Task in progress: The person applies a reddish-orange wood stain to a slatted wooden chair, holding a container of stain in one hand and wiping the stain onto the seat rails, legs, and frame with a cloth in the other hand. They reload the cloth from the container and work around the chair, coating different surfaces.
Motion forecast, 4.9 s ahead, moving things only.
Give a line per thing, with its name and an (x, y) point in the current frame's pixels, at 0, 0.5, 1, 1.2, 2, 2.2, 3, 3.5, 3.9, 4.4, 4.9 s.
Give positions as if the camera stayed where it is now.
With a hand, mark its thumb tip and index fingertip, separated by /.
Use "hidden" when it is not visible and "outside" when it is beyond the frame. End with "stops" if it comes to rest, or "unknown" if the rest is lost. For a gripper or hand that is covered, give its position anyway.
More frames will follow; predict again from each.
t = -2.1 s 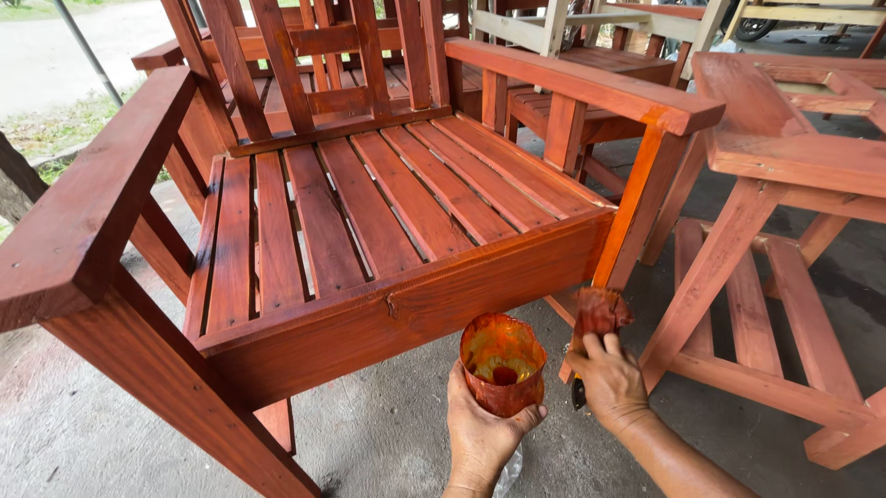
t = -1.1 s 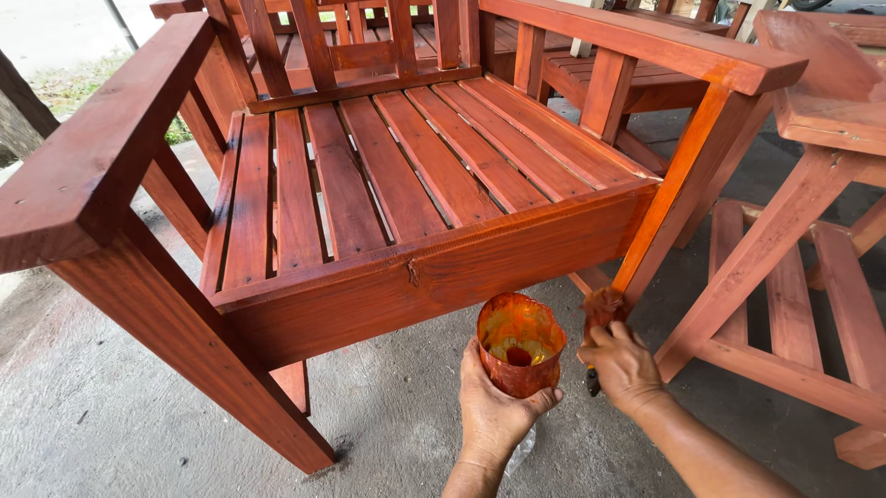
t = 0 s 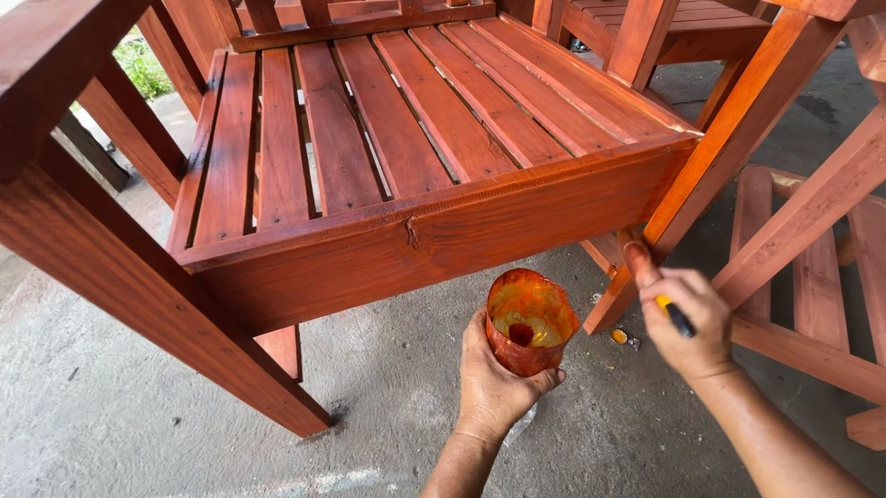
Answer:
cut plastic bottle stain container: (530, 322) (523, 329) (509, 332) (509, 333) (528, 332) (524, 332) (553, 352) (565, 337) (547, 343) (524, 358) (532, 369)
cloth-wrapped brush with yellow-black handle: (653, 286) (595, 317) (587, 344) (596, 351) (591, 275) (576, 275) (591, 260) (620, 300) (703, 261) (694, 217) (425, 320)
left hand: (573, 376)/(488, 303) (565, 381)/(485, 314) (551, 383)/(476, 318) (550, 384)/(475, 316) (570, 381)/(489, 315) (567, 374)/(485, 316) (604, 401)/(513, 328) (604, 398)/(515, 305) (596, 390)/(512, 303) (572, 391)/(481, 310) (545, 366)/(442, 304)
right hand: (642, 292)/(647, 290) (588, 335)/(584, 326) (590, 367)/(578, 354) (600, 385)/(590, 366) (584, 299)/(575, 300) (567, 280)/(561, 282) (563, 280)/(564, 285) (625, 314)/(610, 307) (676, 258)/(689, 260) (672, 222)/(684, 228) (420, 341)/(427, 339)

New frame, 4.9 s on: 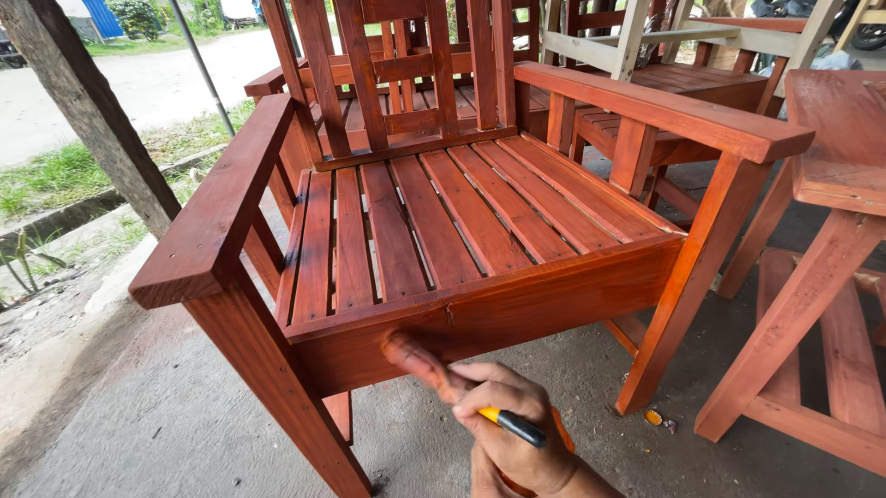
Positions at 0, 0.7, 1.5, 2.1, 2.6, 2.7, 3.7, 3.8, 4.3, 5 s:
cut plastic bottle stain container: (554, 440) (492, 443) (471, 438) (479, 442) (466, 436) (452, 438) (480, 426) (460, 437) (506, 425) (540, 427)
cloth-wrapped brush with yellow-black handle: (460, 390) (659, 330) (547, 380) (606, 357) (403, 419) (372, 430) (364, 376) (413, 345) (705, 274) (578, 433)
left hand: (564, 437)/(475, 378) (536, 470)/(458, 406) (518, 466)/(434, 409) (522, 476)/(440, 418) (450, 426)/(415, 405) (393, 421)/(424, 392) (500, 454)/(411, 402) (510, 455)/(424, 401) (547, 472)/(468, 404) (573, 478)/(498, 398)
right hand: (455, 408)/(461, 406) (644, 330)/(653, 338) (547, 396)/(550, 387) (592, 361)/(598, 363) (396, 437)/(396, 435) (365, 452)/(366, 451) (359, 395)/(366, 390) (414, 356)/(420, 354) (696, 276)/(704, 282) (581, 452)/(574, 445)

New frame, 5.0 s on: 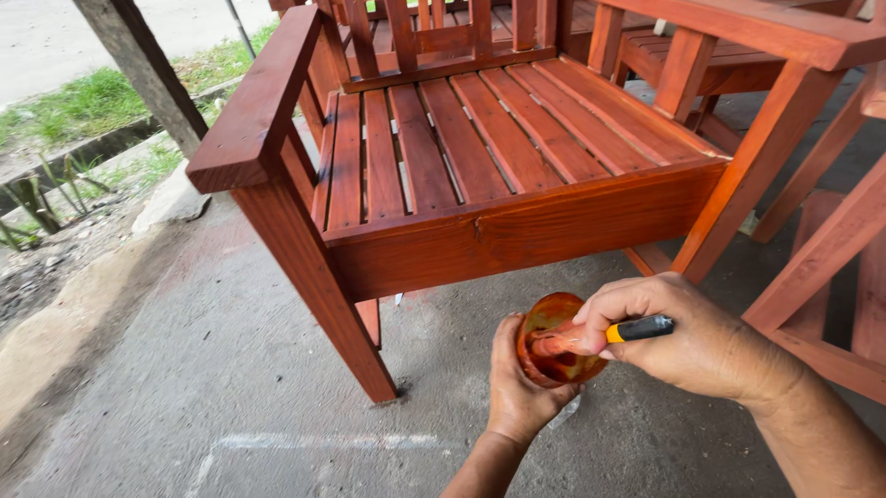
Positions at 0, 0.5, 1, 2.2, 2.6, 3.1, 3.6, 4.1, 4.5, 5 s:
cut plastic bottle stain container: (558, 340) (546, 334) (542, 323) (606, 320) (602, 319) (609, 315) (600, 318) (588, 337) stops
cloth-wrapped brush with yellow-black handle: (595, 336) (569, 342) (592, 294) (779, 234) (758, 255) (803, 163) (821, 164) (705, 333) (728, 309) (720, 312)
left hand: (585, 386)/(519, 314) (580, 381)/(513, 312) (578, 365)/(531, 307) (643, 378)/(575, 298) (643, 370)/(578, 292) (643, 348)/(590, 278) (641, 367)/(582, 291) (626, 391)/(564, 312) (623, 394)/(565, 317) (629, 392)/(570, 318)
right hand: (596, 353)/(591, 346) (573, 348)/(567, 346) (597, 311)/(597, 314) (814, 255)/(798, 236) (788, 269)/(774, 251) (835, 187)/(823, 174) (860, 184)/(860, 179) (727, 317)/(736, 320) (736, 291)/(745, 298) (708, 301)/(733, 303)

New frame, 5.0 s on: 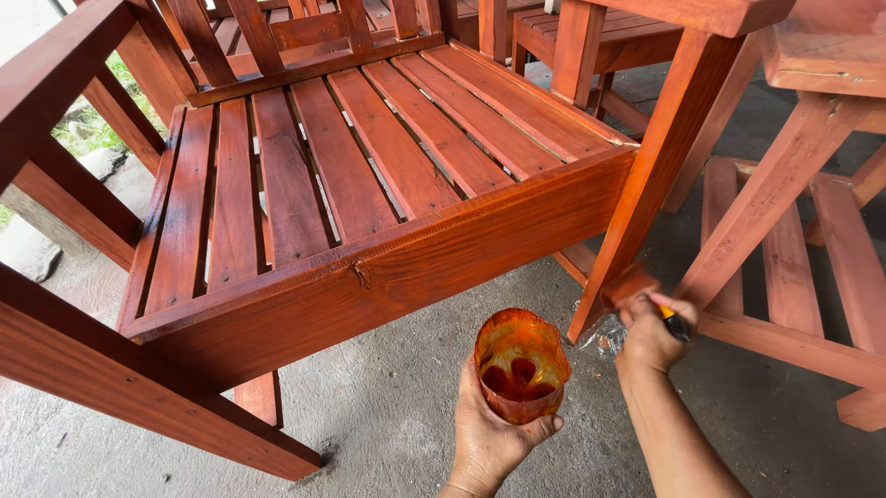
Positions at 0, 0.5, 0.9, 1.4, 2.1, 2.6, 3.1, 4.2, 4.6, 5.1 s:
cloth-wrapped brush with yellow-black handle: (648, 302) (609, 354) (619, 351) (643, 302) (780, 119) (716, 190) (706, 188) (624, 284) (581, 343) (582, 321)
left hand: (573, 425)/(498, 343) (565, 427)/(496, 351) (561, 419)/(495, 353) (568, 427)/(497, 349) (588, 430)/(515, 338) (587, 422)/(508, 330) (573, 433)/(500, 341) (565, 421)/(492, 338) stops
right hand: (635, 292)/(659, 290) (602, 333)/(622, 334) (619, 333)/(634, 335) (665, 281)/(652, 281) (830, 121)/(840, 117) (750, 217)/(731, 185) (744, 204)/(731, 179) (613, 303)/(617, 303) (575, 361)/(572, 348) (577, 331)/(575, 321)

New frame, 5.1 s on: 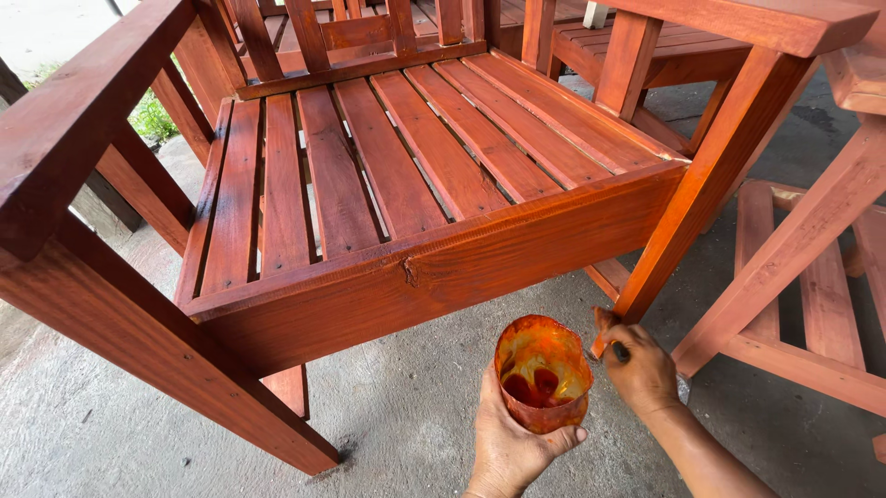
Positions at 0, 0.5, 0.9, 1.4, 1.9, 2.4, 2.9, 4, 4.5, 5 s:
cut plastic bottle stain container: (541, 373) (548, 366) (548, 362) (572, 369) (561, 350) (591, 304) (627, 280) (661, 83) (631, 38) outside
cloth-wrapped brush with yellow-black handle: (611, 336) (602, 297) (622, 298) (702, 218) (738, 81) outside (827, 121) outside (807, 167) (853, 66)
left hand: (592, 433)/(521, 349) (600, 428)/(527, 342) (603, 423)/(528, 337) (628, 421)/(552, 325) (635, 380)/(558, 283) (658, 352)/(565, 251) (723, 352)/(593, 232) (755, 133)/(618, 79) (750, 40)/(599, 54) outside
right hand: (605, 346)/(604, 335) (562, 316)/(566, 315) (619, 302)/(619, 297) (690, 215)/(698, 211) (722, 125)/(716, 115) outside (797, 135)/(836, 142) outside (786, 194)/(834, 202) outside

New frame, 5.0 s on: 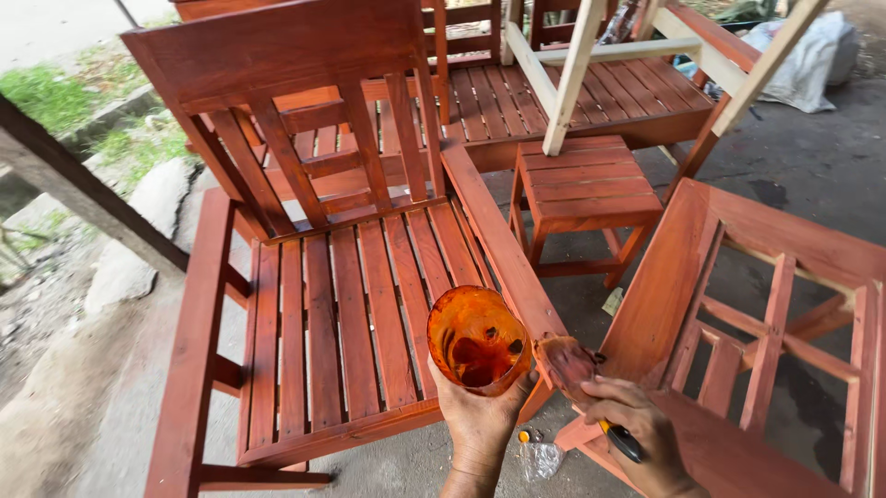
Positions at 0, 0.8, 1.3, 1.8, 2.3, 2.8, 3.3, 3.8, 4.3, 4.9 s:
cut plastic bottle stain container: (478, 340) (405, 232) (394, 217) (400, 215) (439, 202) (476, 208) (491, 206) (487, 211) (485, 209) (476, 217)
cloth-wrapped brush with yellow-black handle: (587, 391) (495, 222) (467, 170) (465, 164) (515, 234) (561, 325) (597, 374) (590, 382) (600, 361) (599, 360)
left hand: (537, 369)/(457, 332) (450, 236)/(386, 226) (432, 214)/(377, 213) (440, 218)/(383, 215) (491, 214)/(416, 204) (534, 225)/(445, 207) (552, 231)/(451, 205) (550, 236)/(448, 212) (551, 233)/(445, 211) (540, 240)/(437, 220)
right hand: (597, 433)/(592, 419) (503, 232)/(502, 234) (475, 176)/(469, 178) (470, 175)/(466, 168) (525, 246)/(522, 241) (574, 342)/(575, 343) (615, 398)/(618, 396) (614, 404)/(628, 405) (617, 379)/(627, 377) (613, 372)/(622, 372)

